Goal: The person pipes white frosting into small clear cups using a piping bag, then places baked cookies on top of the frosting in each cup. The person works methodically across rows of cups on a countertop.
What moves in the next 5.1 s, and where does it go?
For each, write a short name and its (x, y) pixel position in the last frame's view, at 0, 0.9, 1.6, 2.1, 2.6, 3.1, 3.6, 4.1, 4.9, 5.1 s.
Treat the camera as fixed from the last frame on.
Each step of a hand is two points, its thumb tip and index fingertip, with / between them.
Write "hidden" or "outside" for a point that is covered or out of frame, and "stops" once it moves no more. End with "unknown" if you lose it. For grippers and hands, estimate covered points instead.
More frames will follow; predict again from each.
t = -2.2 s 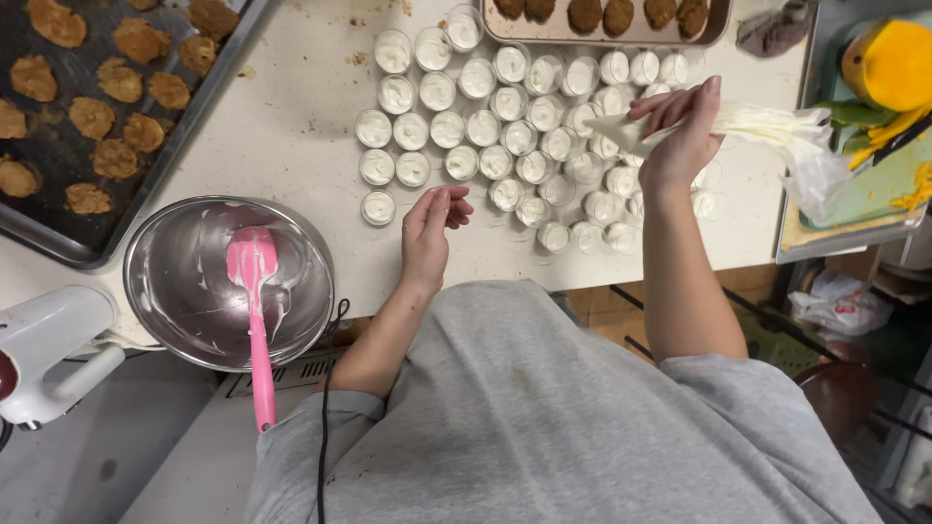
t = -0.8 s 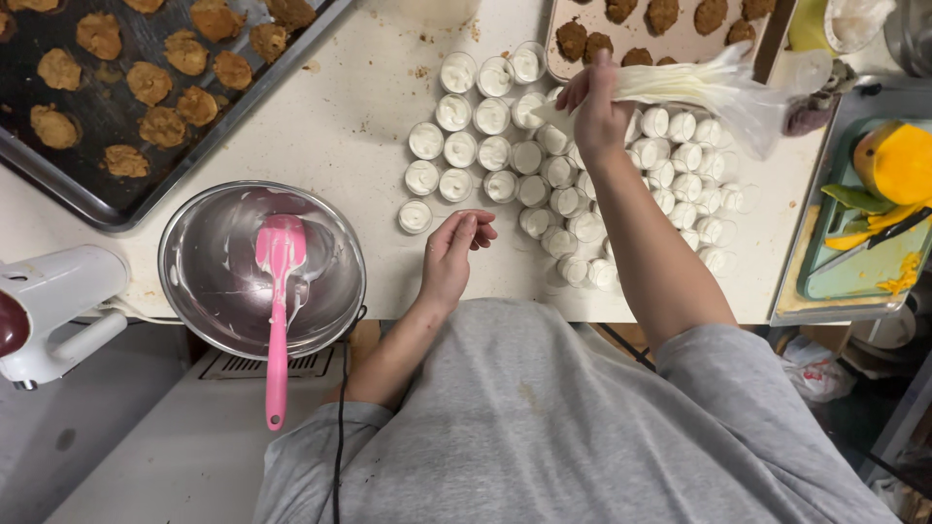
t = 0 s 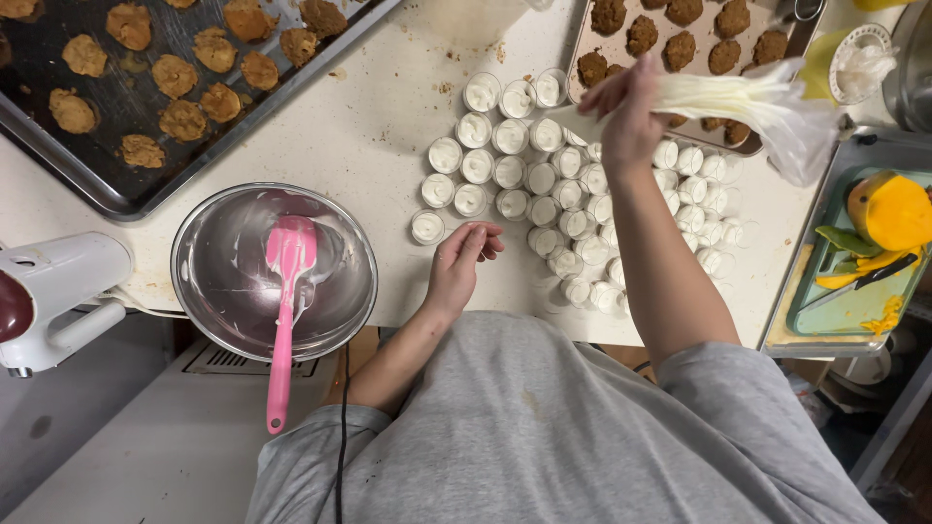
clear piping bag of white frosting: (690, 99) (674, 61) (692, 56) (607, 64) (688, 135) (682, 202) (619, 159) (644, 172) (656, 188) (689, 225)
left hand: (480, 230)/(499, 234) (480, 230)/(501, 233) (479, 232)/(498, 236) (475, 231)/(495, 233) (422, 240)/(451, 251) (417, 253)/(444, 272) (413, 263)/(439, 277) (420, 260)/(445, 277) (426, 256)/(450, 276) (428, 254)/(451, 273)
right hand: (648, 65)/(618, 100) (619, 31)/(591, 78) (631, 24)/(610, 69) (541, 40)/(528, 80) (692, 100)/(649, 130) (656, 171)/(624, 201) (556, 137)/(547, 168) (595, 145)/(574, 167) (603, 161)/(587, 186) (655, 188)/(630, 214)

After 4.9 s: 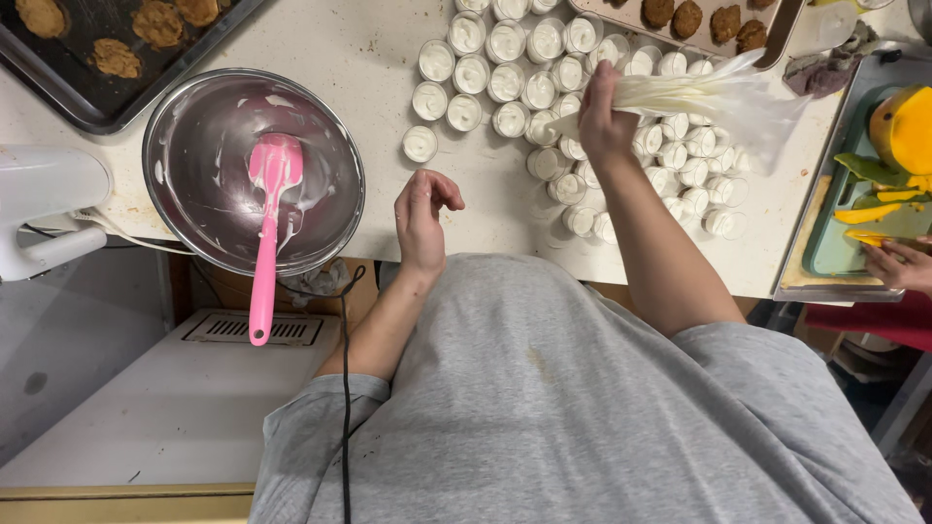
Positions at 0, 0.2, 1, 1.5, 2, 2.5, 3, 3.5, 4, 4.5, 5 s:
clear piping bag of white frosting: (664, 96) (703, 133) (691, 168) (655, 190) (647, 185) (702, 219) (675, 220) (760, 168) (737, 98) (717, 93) (734, 110)
left hand: (417, 173)/(444, 198) (419, 173)/(445, 196) (420, 174)/(443, 200) (421, 175)/(445, 200) (415, 176)/(441, 201) (420, 176)/(443, 201) (430, 178)/(453, 205) (426, 174)/(449, 199) (432, 167)/(454, 192) stops
right hand: (604, 70)/(590, 104) (664, 95)/(637, 129) (661, 134)/(628, 166) (601, 158)/(585, 181) (590, 153)/(579, 180) (659, 185)/(637, 208) (631, 185)/(611, 209) (701, 120)/(726, 133) (719, 45)/(704, 55) (682, 41)/(666, 58) (705, 57)/(684, 74)

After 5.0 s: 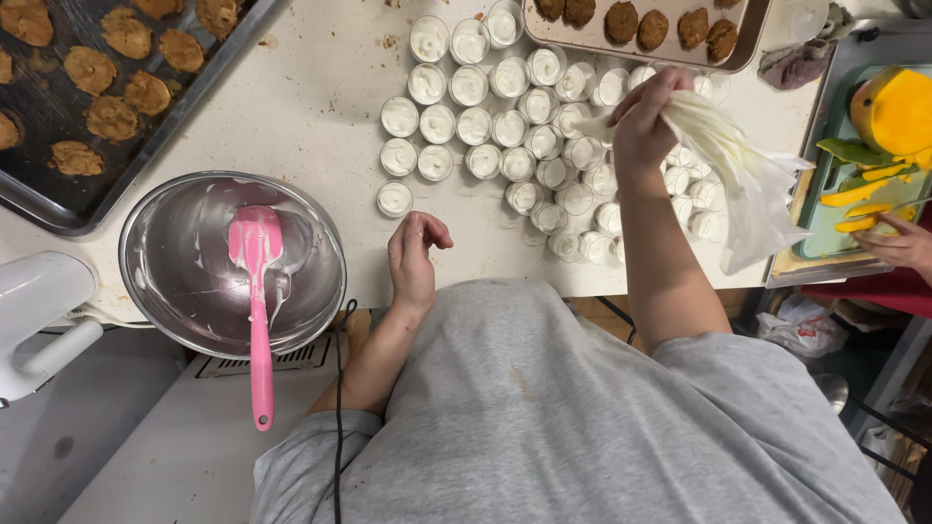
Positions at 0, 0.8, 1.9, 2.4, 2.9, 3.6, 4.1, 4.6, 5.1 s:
clear piping bag of white frosting: (699, 127) (673, 114) (638, 40) (644, 10) outside (650, 93) (573, 200) (583, 63) (558, 60)
left hand: (410, 215)/(436, 236) (411, 211)/(435, 231) (411, 213)/(434, 231) (404, 210)/(429, 227) (403, 208)/(429, 226) (468, 221)/(483, 232) (511, 203)/(523, 222) (495, 230)/(514, 225) (483, 213)/(500, 208)
right hand: (666, 77)/(647, 91) (629, 70)/(615, 82) outside/(564, 10) outside outside (575, 71)/(589, 79) (523, 182)/(524, 177) (527, 10)/(520, 38) (499, 6)/(502, 42)

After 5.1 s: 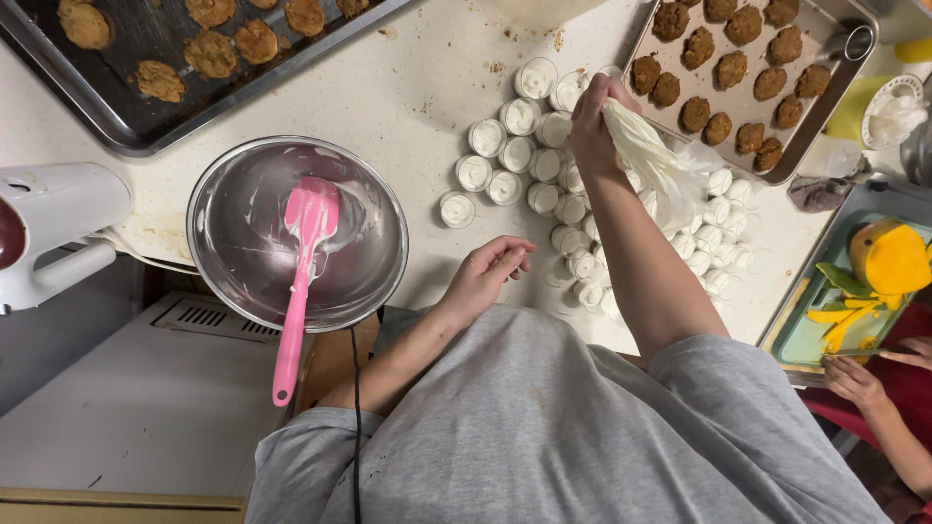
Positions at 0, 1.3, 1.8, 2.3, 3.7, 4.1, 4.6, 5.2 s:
clear piping bag of white frosting: (633, 140) (679, 285) (622, 212) (637, 209) (583, 157) (569, 150) (599, 163) (548, 179)
left hand: (520, 253)/(535, 253) (466, 254)/(489, 270) (449, 256)/(475, 268) (455, 254)/(481, 264) (451, 270)/(477, 274) (450, 276)/(478, 280) (447, 273)/(475, 276) (435, 287)/(463, 287)
right hand: (601, 75)/(587, 105) (678, 236)/(654, 237) (587, 146)/(584, 171) (611, 146)/(591, 164) (535, 101)/(530, 128) (516, 100)/(516, 128) (564, 110)/(539, 145) (489, 137)/(496, 159)

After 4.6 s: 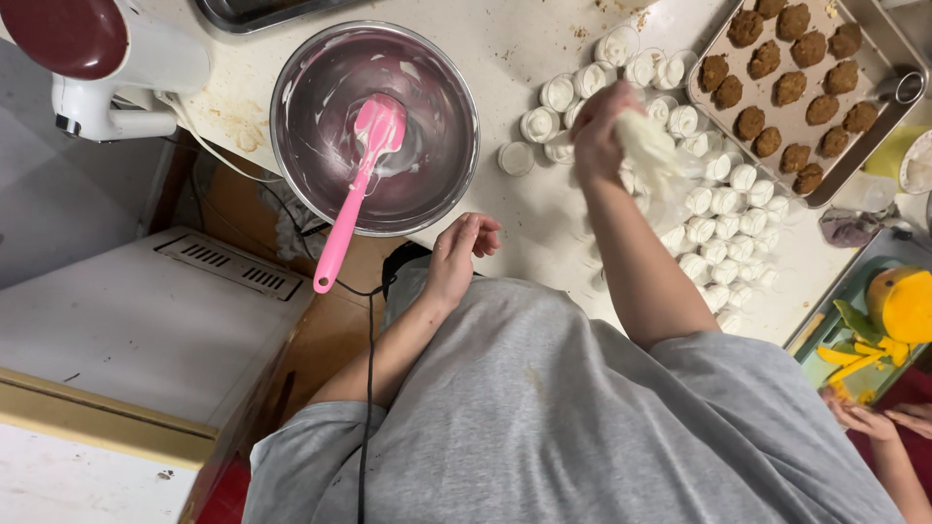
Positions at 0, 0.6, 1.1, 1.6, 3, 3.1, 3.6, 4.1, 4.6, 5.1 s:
clear piping bag of white frosting: (644, 146) (591, 150) (680, 228) (588, 305) (606, 272) (601, 295) (625, 311) (651, 304) (652, 310) (644, 308)
left hand: (471, 216)/(497, 230) (455, 229)/(482, 238) (527, 256)/(540, 253) (576, 236)/(588, 251) (622, 319)/(613, 332) (630, 327)/(618, 340) (658, 333)/(636, 346) (676, 302)/(650, 314) (674, 314)/(655, 331) (663, 319)/(640, 336)
right hand: (623, 84)/(588, 118) (545, 93)/(543, 121) (675, 187)/(651, 187) (563, 298)/(605, 276) (570, 332)/(563, 322) (583, 349)/(578, 338) (604, 379)/(597, 383) (618, 381)/(616, 381) (644, 351)/(630, 363) (628, 350)/(625, 371)

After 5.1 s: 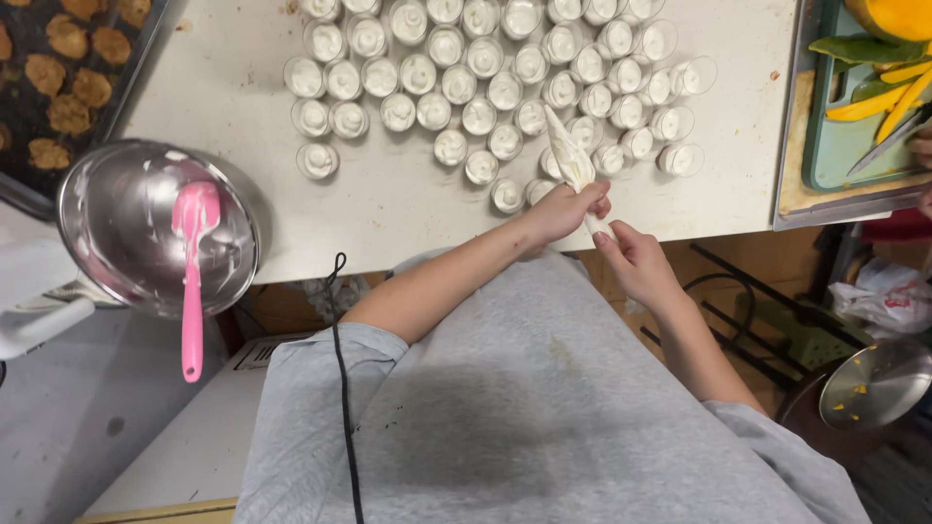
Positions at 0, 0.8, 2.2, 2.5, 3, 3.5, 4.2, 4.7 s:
clear piping bag of white frosting: (582, 186) (563, 164) (562, 171) (562, 169) (563, 169) (562, 167) (536, 196) (535, 192)
left hand: (605, 183)/(599, 214) (576, 147)/(569, 169) (556, 150)/(549, 157) (553, 147)/(546, 158) (550, 149)/(545, 159) (550, 144)/(545, 155) (524, 165)/(516, 177) (521, 164)/(513, 173)
right hand: (596, 236)/(613, 255) (573, 207)/(584, 228) (588, 190)/(591, 217) (587, 188)/(589, 213) (594, 186)/(593, 209) (597, 186)/(597, 208) (563, 225)/(564, 244) (569, 217)/(573, 238)

